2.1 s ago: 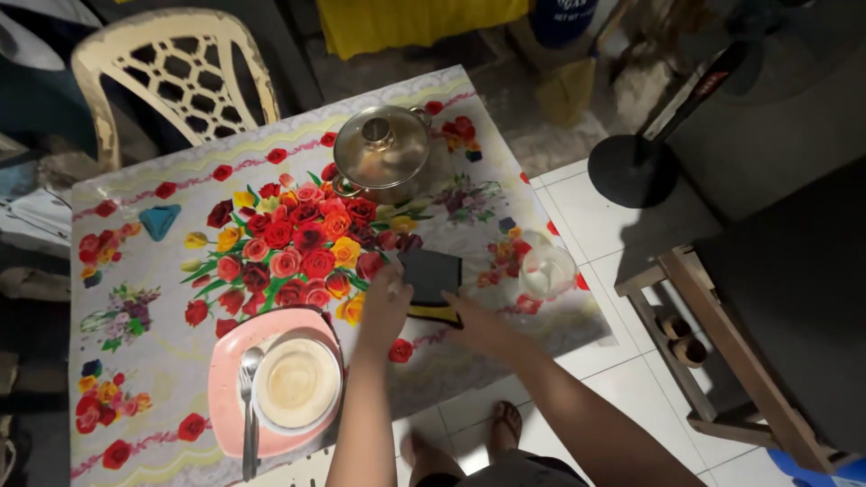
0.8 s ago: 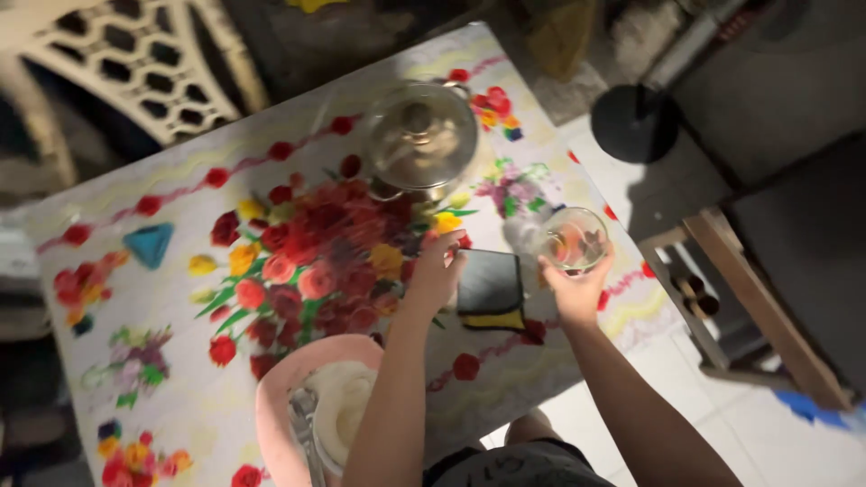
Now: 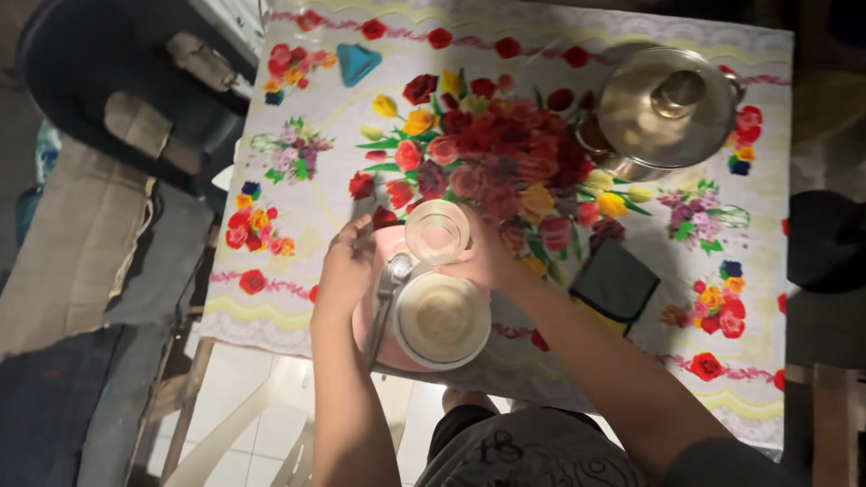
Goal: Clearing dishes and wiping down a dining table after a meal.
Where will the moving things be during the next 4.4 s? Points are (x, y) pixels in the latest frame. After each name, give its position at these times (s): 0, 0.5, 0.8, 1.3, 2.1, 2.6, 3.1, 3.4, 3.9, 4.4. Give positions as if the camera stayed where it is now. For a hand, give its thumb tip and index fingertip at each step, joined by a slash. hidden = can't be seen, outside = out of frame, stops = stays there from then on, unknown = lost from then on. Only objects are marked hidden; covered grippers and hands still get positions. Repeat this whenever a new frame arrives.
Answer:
gray and yellow cloth: (613, 287) (613, 287) (613, 287) (628, 290) (688, 264) (727, 227) (608, 192) (626, 182) (590, 153) (452, 132)
clear drinking glass: (437, 233) (412, 253) (409, 255) (420, 261) stops
steel pot with lid: (659, 112) (659, 112) (659, 112) (659, 112) (659, 97) (648, 99) (673, 70) (674, 73) (700, 84) (700, 84)
left hand: (367, 240)/(364, 218) (375, 254)/(370, 231) (379, 238)/(378, 214) (502, 181)/(508, 158) (591, 117)/(579, 127) (580, 102)/(596, 109) (607, 52)/(622, 60) (597, 57)/(585, 76) (506, 132)/(506, 125) (368, 158)/(377, 156)
right hand: (437, 270)/(445, 206) (425, 283)/(426, 218) (423, 291)/(421, 224) (571, 260)/(591, 240) (665, 266)/(717, 241) (702, 216)/(757, 200) (604, 193)/(630, 162) (609, 172)/(639, 144) (560, 161)/(586, 129) (438, 149)/(439, 108)

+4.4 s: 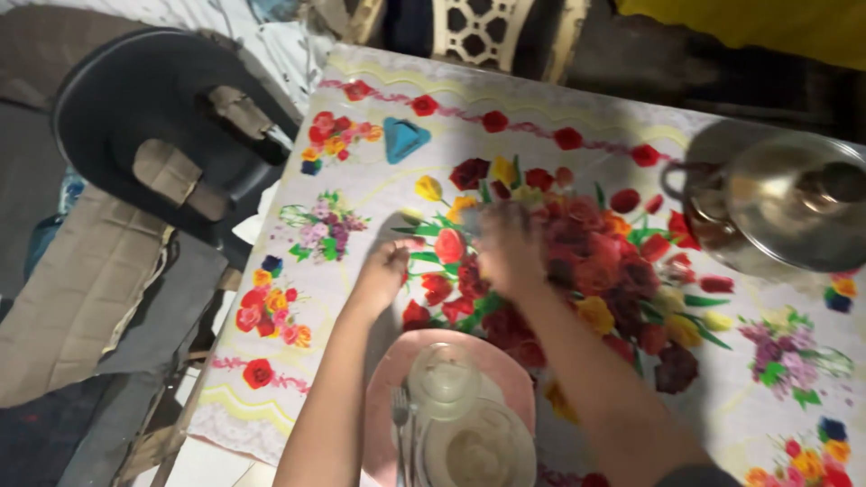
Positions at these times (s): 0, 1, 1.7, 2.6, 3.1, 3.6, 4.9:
gray and yellow cloth: (495, 227) (485, 207) (526, 125) (481, 240) (497, 257) stops
clear drinking glass: (444, 379) (444, 379) (444, 379) (444, 379) (444, 379) (444, 379) (400, 365)
pink plate with bowl and cutlery: (452, 417) (452, 417) (452, 417) (452, 417) (452, 417) (449, 416) (433, 409)
teal triangular object: (403, 139) (403, 139) (378, 146) (406, 164) (420, 182) stops
left hand: (405, 253)/(415, 249) (375, 212)/(377, 203) (374, 154)/(377, 142) (417, 206)/(417, 163) (375, 399)/(377, 382) (374, 459)/(366, 430) (328, 478)/(340, 461)
right hand: (481, 251)/(489, 210) (472, 232)/(464, 194) (498, 132)/(523, 107) (471, 268)/(469, 232) (516, 337)/(512, 307) (543, 452)/(534, 426) (528, 415)/(515, 394)

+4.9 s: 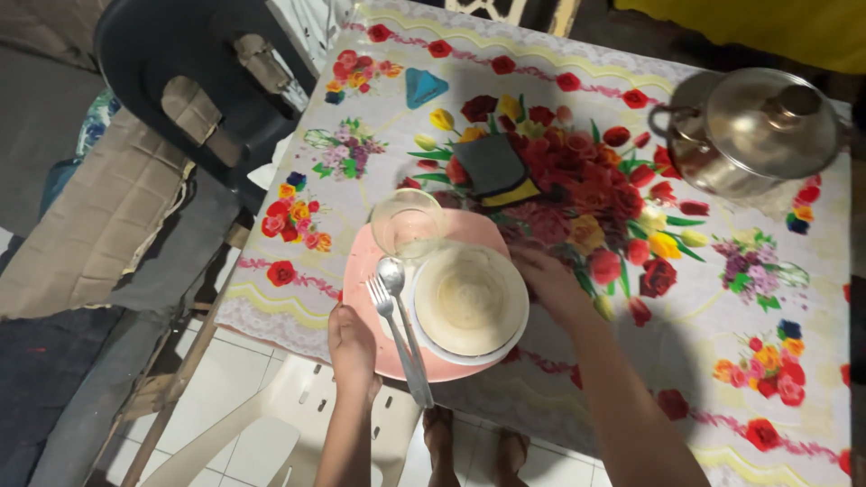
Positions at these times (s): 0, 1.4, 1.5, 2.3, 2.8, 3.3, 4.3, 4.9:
gray and yellow cloth: (495, 170) (378, 264) (409, 248) (742, 288) (585, 235) (632, 168) (488, 150) (600, 236)
clear drinking glass: (409, 226) (120, 249) (144, 251) (301, 210) (311, 202) (283, 191) (240, 213) (300, 218)
pink plate with bowl and cutlery: (430, 295) (230, 302) (245, 302) (343, 269) (348, 267) (329, 265) (299, 286) (348, 279)
left hand: (344, 314)/(353, 307) (129, 392)/(133, 378) (148, 389)/(157, 372) (278, 334)/(280, 318) (284, 316)/(288, 302) (264, 303)/(272, 292) (230, 327)/(244, 318) (284, 340)/(287, 326)
right hand: (515, 260)/(504, 252) (341, 306)/(334, 276) (382, 281)/(376, 252) (728, 289)/(739, 276) (579, 251)/(577, 237) (615, 179)/(620, 162) (469, 176)/(454, 167) (625, 243)/(612, 240)

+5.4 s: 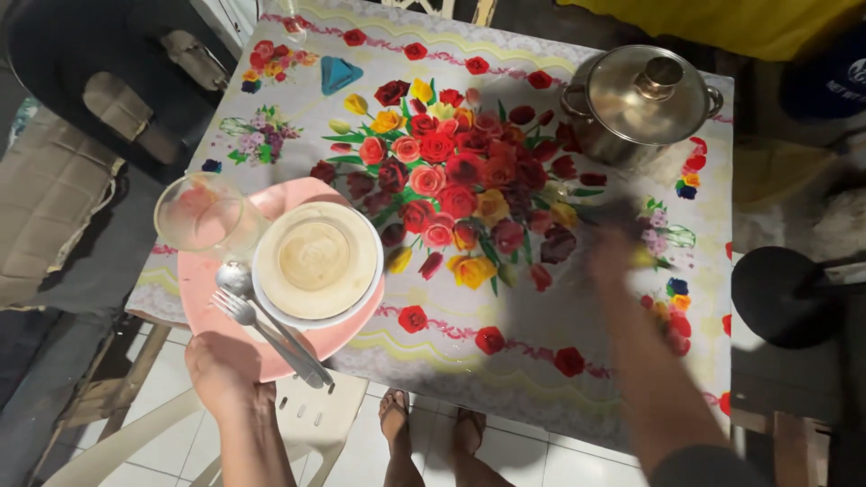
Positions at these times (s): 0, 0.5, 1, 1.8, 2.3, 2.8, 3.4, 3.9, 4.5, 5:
gray and yellow cloth: (612, 223) (568, 194) (443, 246) (407, 167) (367, 318) (461, 327) (455, 359) (546, 308) (610, 336) (703, 318)
clear drinking glass: (208, 216) (193, 227) (162, 242) (105, 275) (129, 257) (273, 240) (290, 223) (284, 226) (272, 230) (272, 230)
pink plate with bowl and cutlery: (280, 279) (271, 285) (250, 296) (206, 325) (219, 310) (314, 299) (318, 285) (314, 281) (306, 286) (306, 286)
left hand: (196, 339)/(206, 326) (190, 352)/(201, 340) (164, 367)/(178, 353) (117, 398)/(131, 385) (130, 381)/(144, 364) (228, 338)/(239, 327) (240, 314)/(248, 308) (238, 306)/(242, 299) (324, 326)/(315, 313) (432, 313)/(427, 291)
right hand: (597, 242)/(597, 229) (582, 201)/(582, 200) (444, 249)/(444, 249) (402, 192)/(390, 188) (368, 353)/(347, 331) (466, 357)/(464, 337) (460, 379)/(451, 357) (532, 332)/(522, 314) (586, 339)/(598, 333) (712, 327)/(726, 320)

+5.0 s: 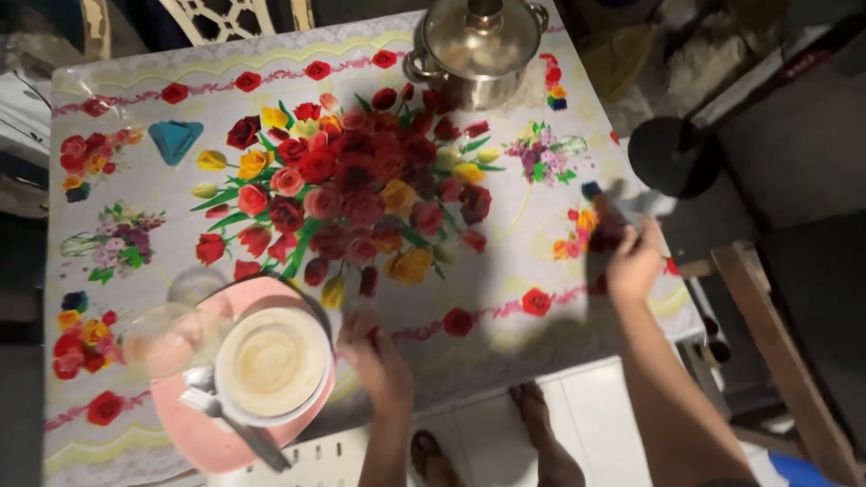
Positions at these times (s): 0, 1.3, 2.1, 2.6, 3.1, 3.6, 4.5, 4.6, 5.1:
gray and yellow cloth: (620, 223) (404, 291) (568, 209) (495, 336) (585, 219) (535, 317) (549, 244) (551, 218) (560, 70)
left hand: (381, 334)/(366, 314) (381, 434)/(364, 408) (432, 431)/(413, 411) (496, 379)/(503, 386) (523, 385)/(528, 396) (521, 374)/(537, 367) (553, 335)/(578, 329) (542, 310)/(568, 298) (526, 234)/(548, 217)
right hand: (629, 228)/(638, 217) (416, 303)/(406, 297) (584, 235)/(580, 217) (516, 348)/(500, 324) (608, 224)/(608, 208) (546, 343)/(527, 310) (577, 232)/(569, 210) (579, 209)/(572, 190) (587, 84)/(569, 75)

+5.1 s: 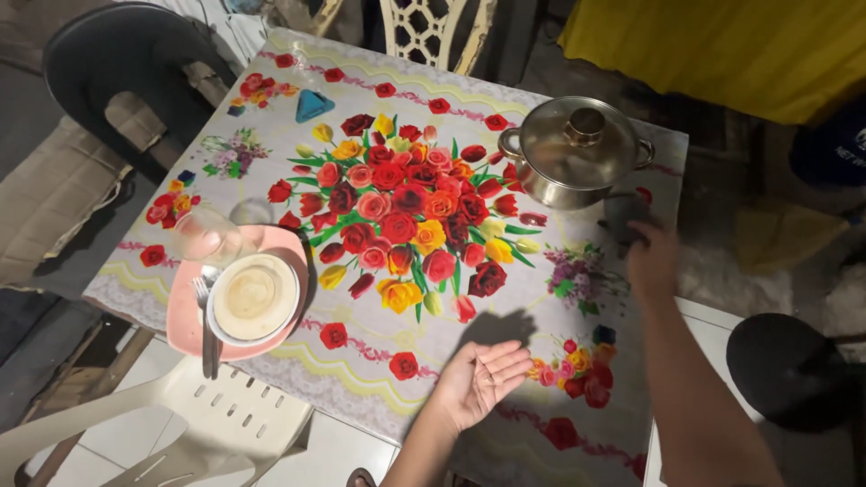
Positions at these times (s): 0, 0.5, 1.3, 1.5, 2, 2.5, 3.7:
gray and yellow cloth: (626, 219) (620, 229) (574, 235) (574, 235) (574, 235) (574, 235) hidden
clear drinking glass: (208, 239) (208, 239) (208, 239) (208, 239) (208, 239) (204, 240) (95, 292)
pink plate with bowl and cutlery: (237, 292) (237, 292) (237, 292) (237, 292) (227, 294) (233, 295) (171, 337)
left hand: (485, 347)/(516, 345) (469, 340)/(499, 331) (173, 341)/(188, 322) (123, 351)/(137, 333) (143, 308)/(98, 263) (131, 308)/(123, 287) (74, 420)/(75, 404)
right hand: (644, 245)/(632, 227) (583, 256)/(587, 234) (320, 308)/(321, 295) (316, 284)/(315, 277) (297, 268)/(298, 262) (289, 251)/(294, 242) (181, 239)/(180, 236)

